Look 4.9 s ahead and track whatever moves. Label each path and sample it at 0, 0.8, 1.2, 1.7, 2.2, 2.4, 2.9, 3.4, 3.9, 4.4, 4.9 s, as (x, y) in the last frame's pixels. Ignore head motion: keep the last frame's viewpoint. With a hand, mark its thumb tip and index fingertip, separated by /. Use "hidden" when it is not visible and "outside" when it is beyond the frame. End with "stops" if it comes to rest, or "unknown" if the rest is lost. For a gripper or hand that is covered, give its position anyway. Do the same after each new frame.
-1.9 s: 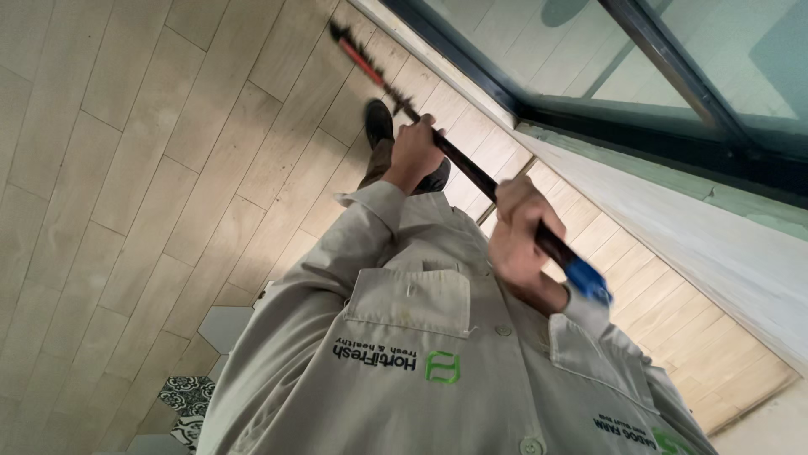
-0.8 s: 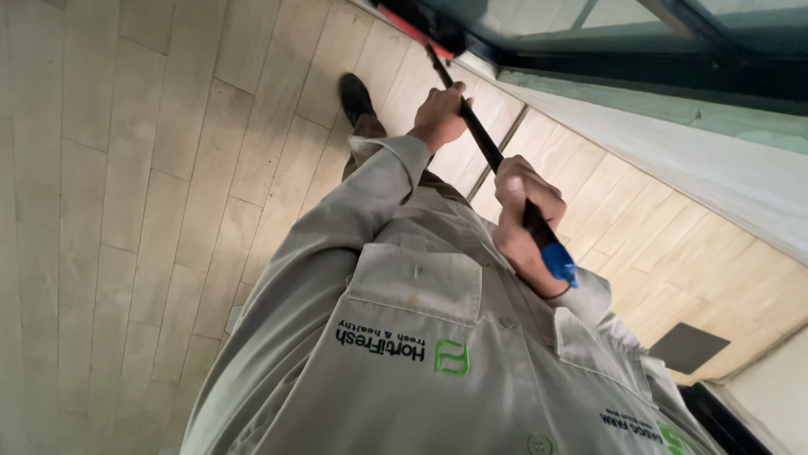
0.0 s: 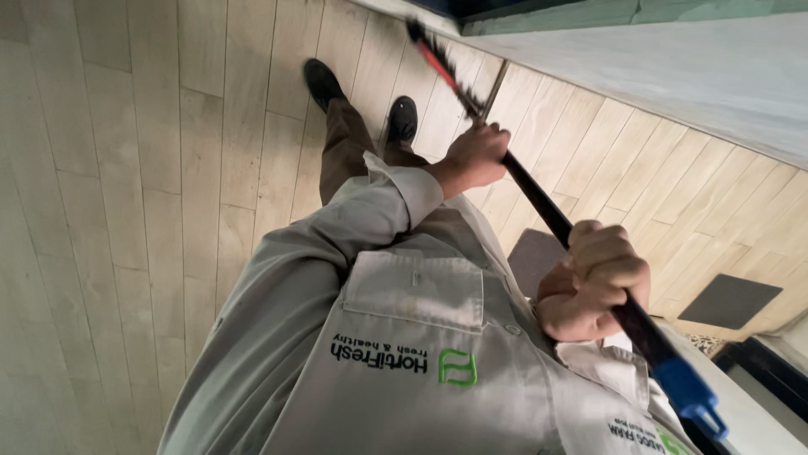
broom with red head and dark handle: (510, 162) (485, 151) (486, 165) (476, 167) (384, 137) (324, 158) (293, 172) (301, 153) (339, 128) (330, 129) (329, 135)
left hand: (499, 160)/(498, 147) (469, 146)/(471, 139) (492, 165)/(485, 152) (480, 168)/(479, 150) (380, 100)/(397, 117) (329, 112)/(327, 130) (279, 195)/(286, 197) (254, 197)/(269, 187) (270, 168)/(282, 148) (283, 173)/(286, 161) (287, 188)/(286, 173)
right hand: (607, 280)/(585, 279) (534, 224)/(542, 225) (494, 267)/(511, 268) (481, 284)/(501, 289) (379, 219)/(378, 198) (312, 266)/(279, 243) (324, 140)/(339, 137) (309, 127)/(328, 116) (327, 130)/(375, 110) (320, 112)/(335, 106) (325, 120)/(326, 119)

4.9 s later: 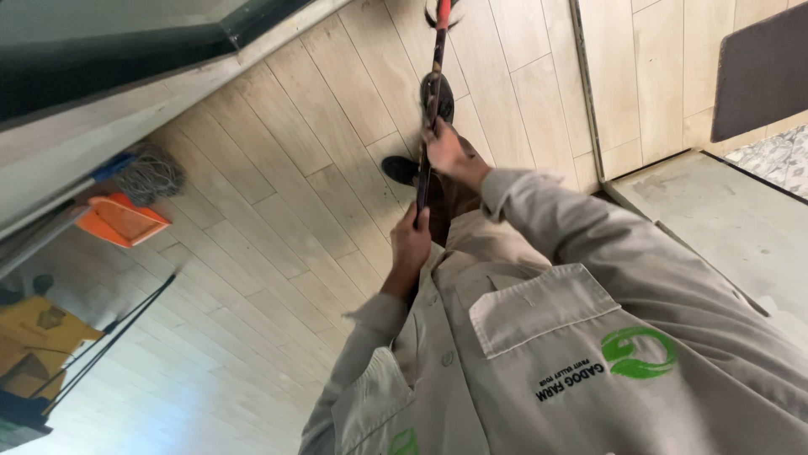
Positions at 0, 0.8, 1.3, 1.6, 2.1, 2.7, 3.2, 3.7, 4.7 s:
left hand: (428, 203)/(418, 189) (440, 189)/(427, 178) (436, 216)/(425, 203) (432, 217)/(420, 203) (422, 202)/(410, 190) (429, 195)/(414, 187) (425, 213)/(412, 203) (424, 208)/(415, 198) (434, 218)/(420, 205)
right hand: (416, 118)/(416, 117) (425, 101)/(424, 97) (433, 132)/(430, 125) (428, 135)/(428, 116) (412, 114)/(410, 109) (421, 119)/(416, 119) (414, 131)/(418, 124) (412, 127)/(410, 122) (422, 138)/(422, 131)

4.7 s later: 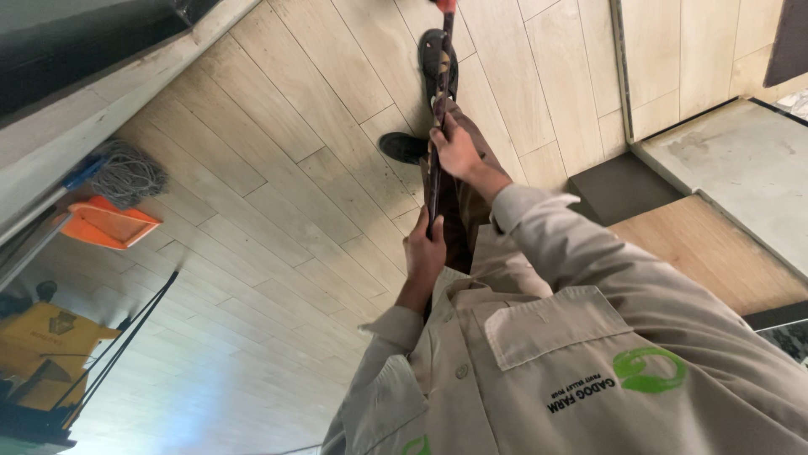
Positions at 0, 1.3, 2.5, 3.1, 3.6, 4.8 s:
broom with red head and dark handle: (439, 116) (437, 125) (393, 128) (404, 96) (421, 106) (436, 112)
left hand: (442, 211)/(426, 196) (437, 205)/(427, 193) (409, 233)/(394, 215) (414, 192)/(396, 172) (427, 200)/(410, 181) (436, 192)/(424, 177)
right hand: (424, 120)/(423, 110) (424, 120)/(433, 89) (379, 137)/(383, 129) (389, 96)/(393, 93) (407, 106)/(406, 104) (419, 106)/(424, 102)

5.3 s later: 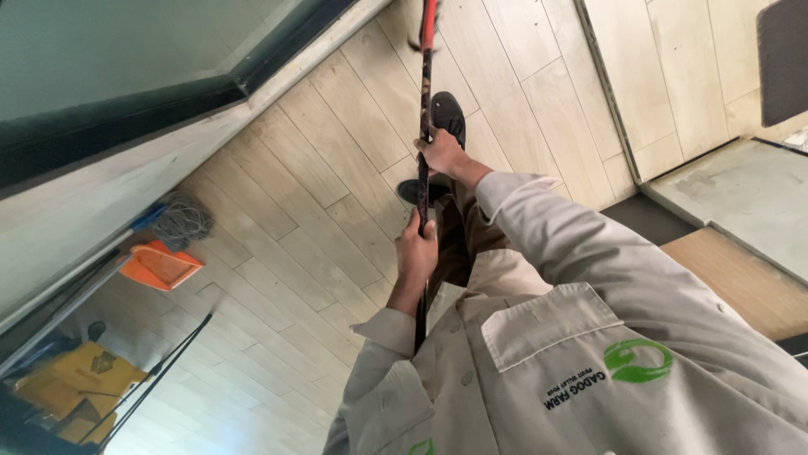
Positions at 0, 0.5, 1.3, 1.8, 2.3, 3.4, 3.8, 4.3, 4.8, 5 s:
broom with red head and dark handle: (424, 136) (399, 154) (400, 133) (399, 132) (406, 127) (420, 133) (424, 129) (417, 124) (417, 132) (441, 132)
left hand: (432, 220)/(416, 203) (401, 273)/(386, 247) (405, 242)/(392, 218) (414, 232)/(399, 211) (422, 229)/(406, 205) (425, 227)/(411, 204) (429, 225)/(415, 202) (425, 221)/(408, 196) (424, 226)/(408, 204) (435, 218)/(420, 197)
right hand: (410, 136)/(416, 131) (387, 171)/(398, 141) (387, 157)/(399, 120) (392, 156)/(397, 130) (398, 151)/(397, 127) (406, 139)/(415, 131) (410, 138)/(417, 127) (405, 143)/(406, 121) (405, 150)/(402, 125) (423, 132)/(425, 119)

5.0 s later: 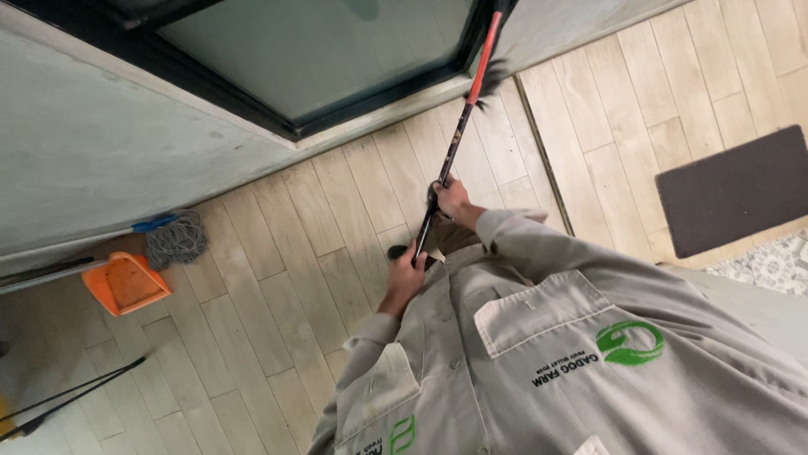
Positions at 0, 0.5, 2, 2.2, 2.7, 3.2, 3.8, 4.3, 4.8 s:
broom with red head and dark handle: (442, 179) (438, 180) (275, 279) (261, 247) (415, 149) (437, 146) (285, 241) (341, 249) (347, 238)
left hand: (426, 249)/(415, 231) (421, 251)/(413, 232) (308, 387)/(290, 380) (287, 359)/(269, 349) (384, 244)/(374, 226) (390, 228)/(382, 210) (322, 347)/(306, 342) (403, 341)/(407, 329) (398, 313)/(393, 304)
right hand: (429, 175)/(431, 170) (425, 177)/(428, 175) (271, 299)/(283, 301) (253, 256)/(262, 261) (417, 130)/(414, 143) (440, 131)/(438, 139) (274, 253)/(285, 258) (337, 277)/(367, 277) (333, 244)/(350, 246)

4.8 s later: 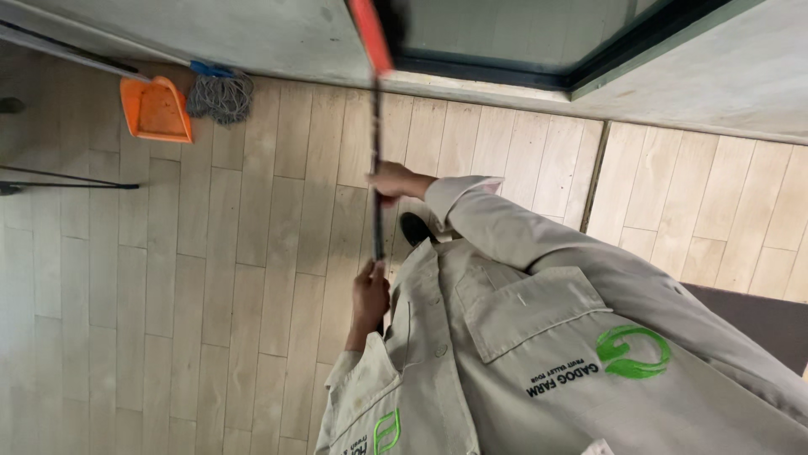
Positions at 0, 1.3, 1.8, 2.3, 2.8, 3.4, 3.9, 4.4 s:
broom with red head and dark handle: (376, 177) (468, 173) (429, 184) (349, 156) (418, 206) (384, 224) (399, 187) (377, 165)
left hand: (382, 267)/(382, 258) (404, 234)/(404, 218) (378, 257)/(376, 246) (376, 238)/(380, 244) (390, 279)/(386, 292) (383, 252)/(384, 272) (390, 213)/(389, 186) (370, 177)/(371, 163)
right hand: (362, 175)/(375, 185) (464, 157)/(462, 170) (413, 181)/(418, 191) (338, 164)/(347, 163) (396, 204)/(406, 216) (405, 212)/(411, 208) (448, 205)/(449, 210) (498, 232)/(493, 233)

